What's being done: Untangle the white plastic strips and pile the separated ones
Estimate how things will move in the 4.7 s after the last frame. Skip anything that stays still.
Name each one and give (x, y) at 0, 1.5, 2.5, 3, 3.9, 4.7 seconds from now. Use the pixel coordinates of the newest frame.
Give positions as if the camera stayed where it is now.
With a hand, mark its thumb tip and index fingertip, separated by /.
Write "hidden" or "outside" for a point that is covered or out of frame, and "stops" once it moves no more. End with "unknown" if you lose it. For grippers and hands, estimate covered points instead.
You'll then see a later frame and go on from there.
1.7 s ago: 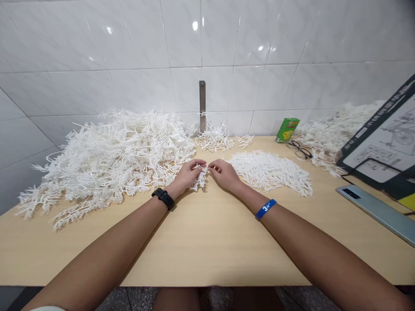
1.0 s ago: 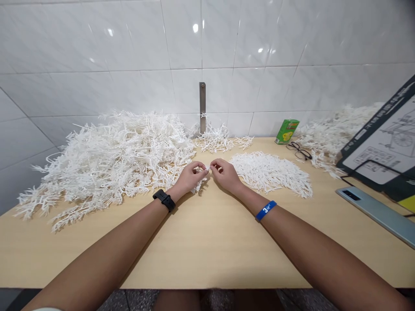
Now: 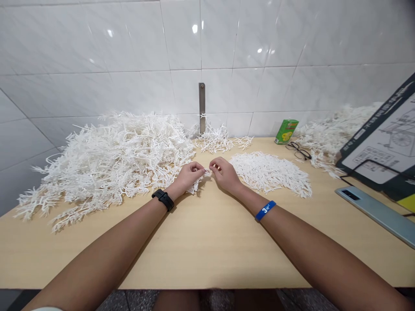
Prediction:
single white plastic strip: hidden hidden hidden hidden (209, 173) (224, 163)
left hand: (208, 171)/(203, 172) (201, 164)/(205, 167) (207, 171)/(206, 173) (206, 172)/(205, 175) (207, 172)/(206, 174) (204, 163)/(206, 167)
right hand: (212, 167)/(210, 170) (213, 165)/(212, 168) (209, 171)/(209, 172) (207, 173)/(209, 174) (210, 170)/(210, 171) (223, 163)/(222, 162)

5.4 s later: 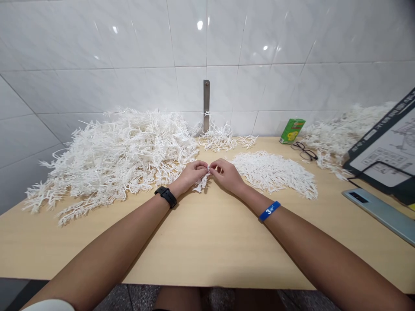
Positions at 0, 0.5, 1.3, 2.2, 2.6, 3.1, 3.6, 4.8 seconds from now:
tangled bunch of white plastic strips: (203, 181) (204, 183) (214, 186) (204, 177) (206, 176) (203, 178) (202, 179) (207, 180)
left hand: (210, 171)/(209, 168) (211, 171)/(211, 173) (212, 175)/(213, 177) (209, 156)/(213, 163) (213, 166)/(215, 162) (214, 163)/(216, 163) (210, 171)/(213, 165) (221, 168)/(217, 171)
right hand: (210, 170)/(210, 171) (213, 168)/(212, 172) (215, 171)/(214, 175) (230, 161)/(225, 165) (220, 165)/(217, 164) (217, 171)/(216, 169) (221, 164)/(219, 170) (223, 165)/(219, 169)

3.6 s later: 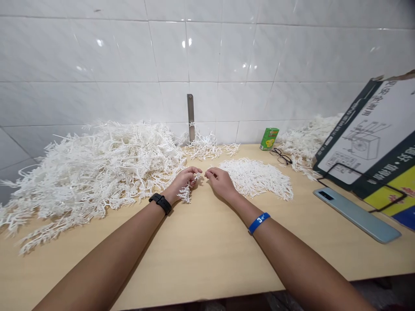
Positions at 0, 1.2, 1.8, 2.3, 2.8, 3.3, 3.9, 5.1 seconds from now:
tangled bunch of white plastic strips: (187, 189) (192, 189) (191, 190) (196, 193) (194, 191) (195, 189) (194, 189) (193, 192)
single white plastic strip: hidden hidden hidden hidden (204, 174) (203, 175) (212, 169) hidden
left hand: (194, 180)/(198, 175) (205, 176)/(203, 179) (204, 177)/(205, 174) (205, 183)/(209, 181) (203, 176)/(203, 178) (204, 177)/(202, 179) (206, 178)/(206, 178) (201, 176)/(197, 184)
right hand: (206, 173)/(204, 179) (207, 173)/(204, 178) (211, 170)/(207, 169) (201, 178)/(202, 180) (206, 174)/(204, 177) (206, 174)/(203, 178) (213, 170)/(208, 165) (204, 175)/(201, 174)

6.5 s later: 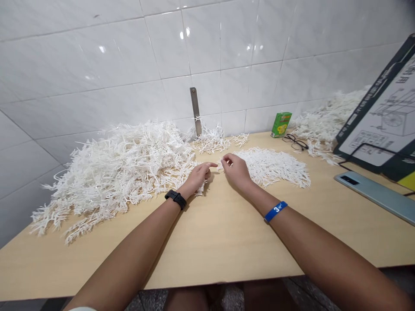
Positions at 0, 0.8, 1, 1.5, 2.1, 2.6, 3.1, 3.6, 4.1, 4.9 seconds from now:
tangled bunch of white plastic strips: (202, 187) (208, 177) (210, 178) (213, 175) (213, 175) (212, 174) (212, 177) (212, 176) (210, 176) (207, 178)
left hand: (210, 165)/(218, 169) (208, 164)/(208, 162) (209, 163)/(209, 160) (215, 169)/(214, 169) (215, 169)/(217, 171) (213, 167)/(214, 172) (213, 168)/(216, 171) (215, 167)/(217, 169) (215, 168)/(214, 174) (213, 166)/(216, 166)
right hand: (223, 161)/(221, 163) (212, 175)/(211, 178) (213, 172)/(213, 175) (216, 167)/(215, 171) (218, 165)/(215, 169) (216, 166)/(212, 169) (217, 166)/(213, 169) (217, 165)/(213, 168) (216, 166)/(213, 169) (223, 163)/(218, 164)

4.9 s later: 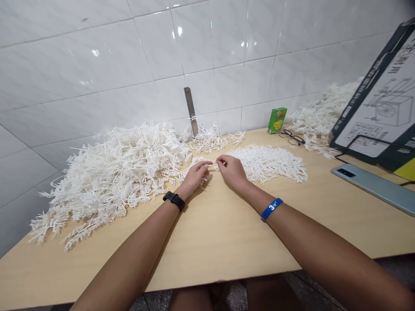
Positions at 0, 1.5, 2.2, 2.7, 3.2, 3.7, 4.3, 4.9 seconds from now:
right hand: (219, 162)/(215, 163) (214, 165)/(211, 168) (212, 167)/(212, 172) (216, 168)/(213, 170) (215, 168)/(212, 171) (216, 167)/(213, 170) (221, 163)/(217, 165) (212, 169)/(210, 173)

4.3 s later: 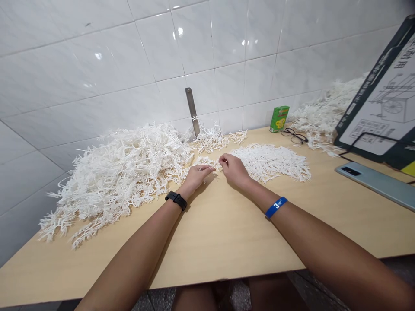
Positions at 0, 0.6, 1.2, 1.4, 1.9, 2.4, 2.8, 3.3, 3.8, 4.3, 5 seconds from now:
left hand: (214, 168)/(215, 171) (212, 168)/(213, 169) (213, 169)/(212, 171) (214, 169)/(213, 171) (216, 168)/(211, 173) (206, 162)/(211, 162) (211, 167)/(212, 161) (214, 170)/(214, 170) (214, 168)/(211, 170) (211, 169)/(209, 170) (213, 170)/(213, 172)
right hand: (222, 162)/(219, 165) (213, 168)/(212, 173) (215, 168)/(212, 172) (216, 168)/(213, 171) (221, 163)/(219, 169) (235, 162)/(224, 156) (212, 166)/(212, 170) (214, 169)/(213, 171) (215, 167)/(212, 170) (215, 169)/(213, 172) (213, 171)/(213, 174)

